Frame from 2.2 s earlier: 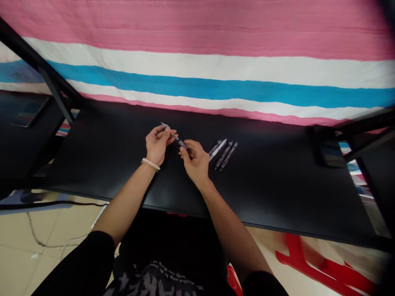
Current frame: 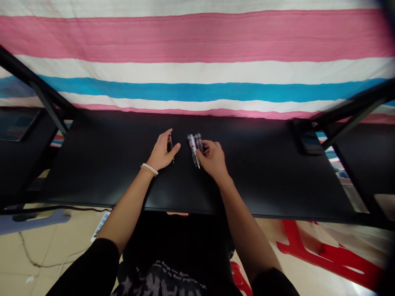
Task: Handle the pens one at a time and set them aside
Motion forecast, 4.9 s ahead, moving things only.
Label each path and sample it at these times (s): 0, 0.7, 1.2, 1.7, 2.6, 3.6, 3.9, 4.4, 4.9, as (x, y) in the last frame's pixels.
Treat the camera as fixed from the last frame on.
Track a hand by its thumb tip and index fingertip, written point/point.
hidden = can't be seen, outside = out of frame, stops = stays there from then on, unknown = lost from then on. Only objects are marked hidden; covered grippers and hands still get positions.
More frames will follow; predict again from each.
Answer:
grey translucent pen: (201, 146) (184, 149) (181, 147) (183, 144) (168, 139) (167, 139) (168, 140) (162, 137) (172, 142)
grey translucent pen: (197, 148) (181, 150) stops
white pen: (194, 151) (177, 155) (175, 148) stops
black gel pen: (191, 150) (174, 153) (172, 149) stops
left hand: (180, 146)/(174, 130) (173, 151)/(170, 139) (175, 151)/(172, 142) (172, 138)/(168, 134) (160, 128)/(159, 125) (158, 128)/(157, 128) (159, 128)/(158, 128) (145, 125)/(146, 125) (161, 129)/(160, 128)
right hand: (197, 151)/(199, 143) (182, 165)/(181, 153) (173, 166)/(174, 154) (183, 158)/(181, 151) (179, 147)/(174, 144) (176, 149)/(177, 148) (177, 149)/(177, 142) (180, 148)/(178, 144) (178, 148)/(178, 147)

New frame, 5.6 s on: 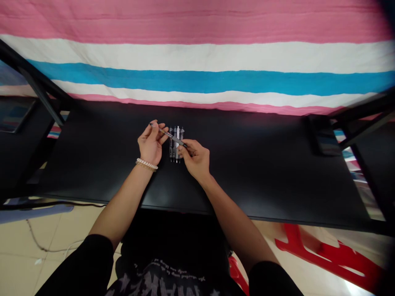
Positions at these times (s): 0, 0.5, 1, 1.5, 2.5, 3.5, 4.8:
grey translucent pen: (171, 136) (172, 137) (147, 144) (145, 140) (140, 134) stops
grey translucent pen: (181, 143) (181, 143) (181, 143) (182, 143) (172, 143) (172, 137) (168, 135)
left hand: (158, 122)/(157, 122) (162, 122)/(161, 121) (127, 121)/(133, 124) unknown
right hand: (179, 145)/(178, 143) (180, 145)/(179, 147) (188, 143)/(185, 149) (184, 154)/(180, 153) (178, 151)/(176, 150) (181, 147)/(180, 144) (183, 147)/(182, 144)

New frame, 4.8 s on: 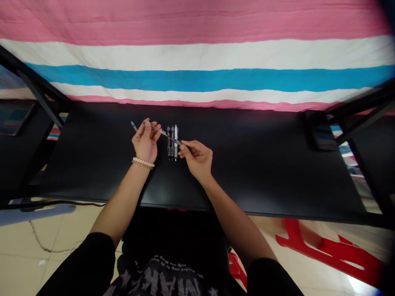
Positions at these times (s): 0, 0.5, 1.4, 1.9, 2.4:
grey translucent pen: (165, 134) (171, 137) (170, 136) (148, 145) hidden
left hand: (149, 119)/(150, 120) (158, 121)/(157, 121) (159, 121)/(158, 122) (130, 116)/(138, 126) unknown

